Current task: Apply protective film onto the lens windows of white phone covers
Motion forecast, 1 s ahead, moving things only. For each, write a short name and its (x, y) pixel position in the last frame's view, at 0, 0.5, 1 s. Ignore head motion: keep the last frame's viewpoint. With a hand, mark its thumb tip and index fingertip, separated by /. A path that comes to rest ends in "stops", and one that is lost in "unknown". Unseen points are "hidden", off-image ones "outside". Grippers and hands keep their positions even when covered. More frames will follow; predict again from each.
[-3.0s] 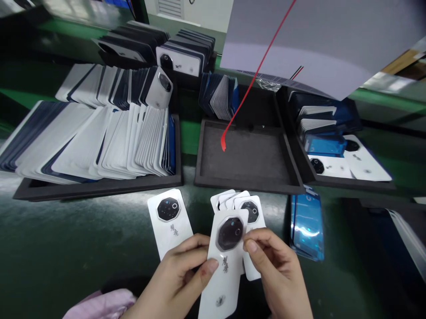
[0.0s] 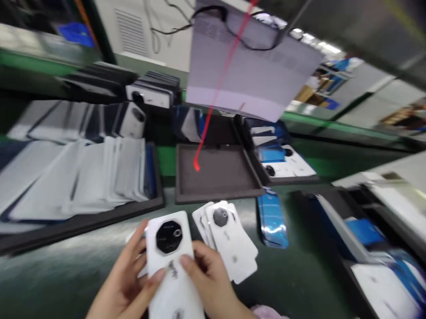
left hand: (160, 264)/(146, 227) (171, 260)/(177, 245) (169, 256)/(179, 245)
right hand: (177, 257)/(172, 263) (180, 265)/(180, 279) (180, 266)/(181, 283)

